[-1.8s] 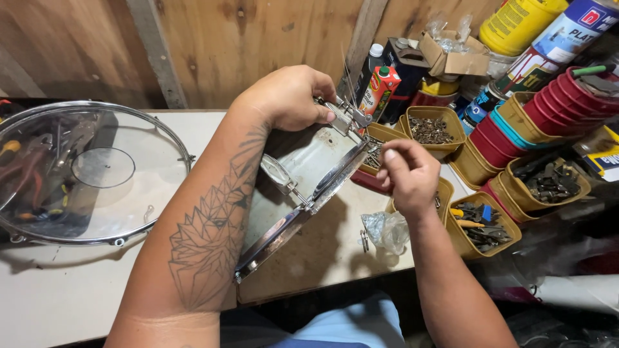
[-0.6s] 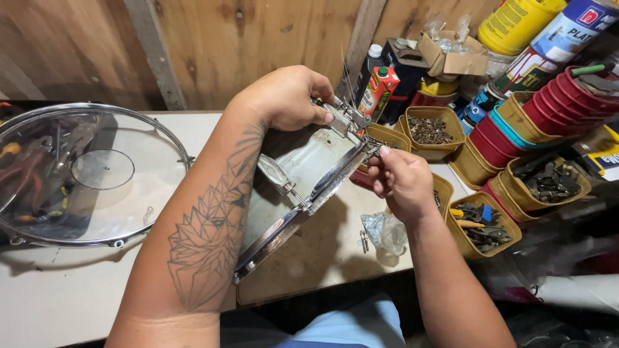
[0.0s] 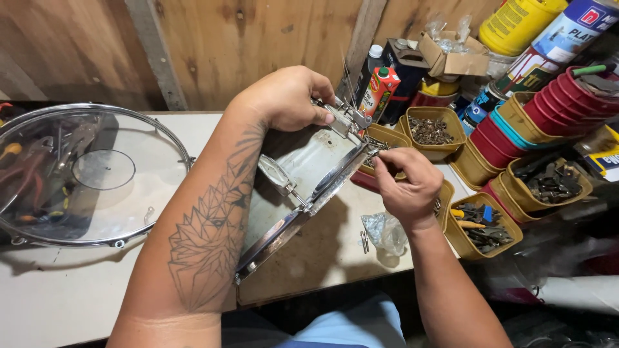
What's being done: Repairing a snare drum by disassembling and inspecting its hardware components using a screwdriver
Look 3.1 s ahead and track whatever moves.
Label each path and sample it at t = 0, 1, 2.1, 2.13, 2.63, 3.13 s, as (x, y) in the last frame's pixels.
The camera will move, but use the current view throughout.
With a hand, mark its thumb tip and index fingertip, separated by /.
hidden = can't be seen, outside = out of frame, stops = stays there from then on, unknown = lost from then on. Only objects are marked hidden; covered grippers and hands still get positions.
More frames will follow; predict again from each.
steel tension rod: (360, 141) (362, 144) (372, 148) (375, 148) (348, 224) (347, 225)
left hand: (331, 120)/(332, 106) (330, 119)/(332, 106) (330, 121)/(330, 107) (329, 121)/(330, 109) (332, 114)/(317, 117) (331, 114)/(305, 120)
right hand: (375, 156)/(377, 156) (375, 159)/(378, 157) (382, 157)/(381, 148) (383, 159)/(383, 150) (350, 234)/(351, 225) (339, 244)/(346, 237)

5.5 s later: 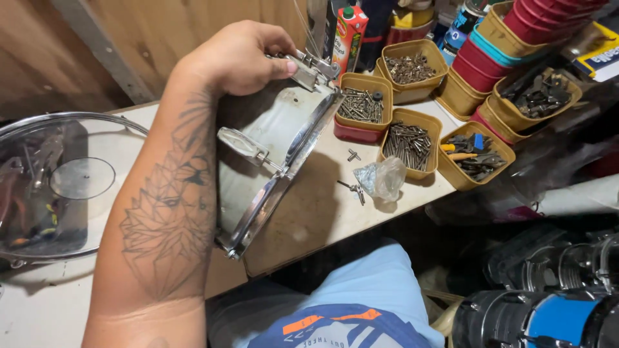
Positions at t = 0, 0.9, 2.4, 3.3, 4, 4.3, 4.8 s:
metal snare drum: (268, 150) (303, 188) (262, 183) (261, 187) stops
left hand: (295, 70)/(294, 58) (294, 203)/(262, 202) (325, 197)/(324, 192) (329, 212)/(325, 202) (327, 206)/(328, 209) (330, 201)/(329, 205) (336, 201)/(330, 208)
right hand: (556, 245)/(557, 229) (371, 135)/(376, 114) (345, 213)/(349, 197) (345, 212)/(351, 197) (346, 216)/(349, 200) stops

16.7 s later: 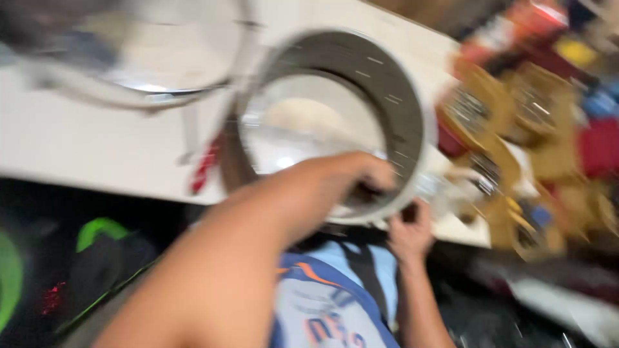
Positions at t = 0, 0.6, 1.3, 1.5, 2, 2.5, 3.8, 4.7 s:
metal snare drum: (334, 126) (339, 112) stops
left hand: (378, 183)/(379, 183) (400, 179)/(391, 182) (395, 181)/(391, 174) (398, 181)/(389, 180) (393, 180)/(389, 175) (396, 185)/(391, 177) (396, 177)/(392, 173) (399, 177)/(393, 187)
right hand: (398, 207)/(412, 198) (405, 197)/(418, 189) (405, 194)/(417, 185) (405, 194)/(418, 185) (407, 194)/(419, 185) (408, 194)/(420, 184) (405, 190)/(418, 181) (402, 201)/(414, 191)

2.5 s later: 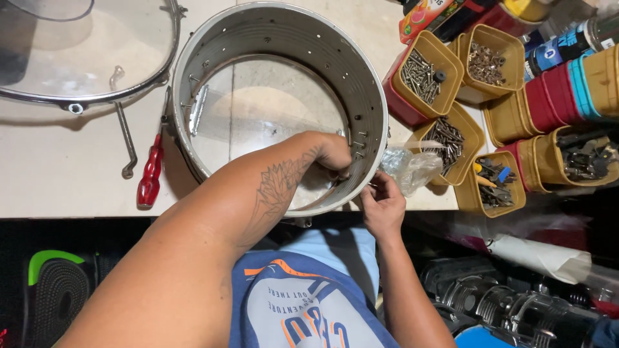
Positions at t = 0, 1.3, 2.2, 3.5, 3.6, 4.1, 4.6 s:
left hand: (349, 177)/(344, 169) (347, 170)/(343, 166) (348, 171)/(344, 182) (347, 178)/(345, 169) (348, 174)/(346, 167) (352, 169)/(345, 174) (346, 176)/(341, 169)

